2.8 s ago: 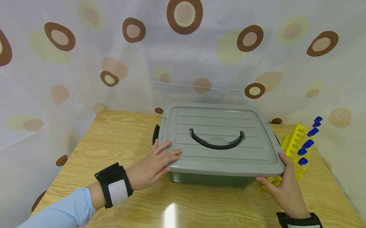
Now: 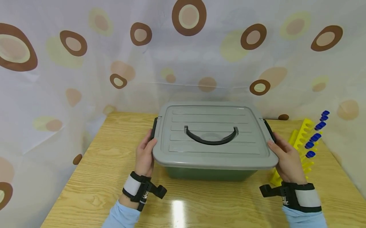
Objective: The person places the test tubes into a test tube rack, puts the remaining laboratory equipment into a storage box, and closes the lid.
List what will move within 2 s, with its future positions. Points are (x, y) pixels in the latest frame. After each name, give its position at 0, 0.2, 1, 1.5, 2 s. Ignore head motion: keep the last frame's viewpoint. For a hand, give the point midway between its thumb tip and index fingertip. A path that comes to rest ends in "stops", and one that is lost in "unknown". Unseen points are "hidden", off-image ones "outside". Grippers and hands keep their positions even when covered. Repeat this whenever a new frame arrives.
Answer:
yellow rack with blue-capped test tubes: (300, 149) (300, 149) (298, 152) (288, 149) hidden
right hand: (273, 135) (272, 135) (296, 165) (294, 166) unknown

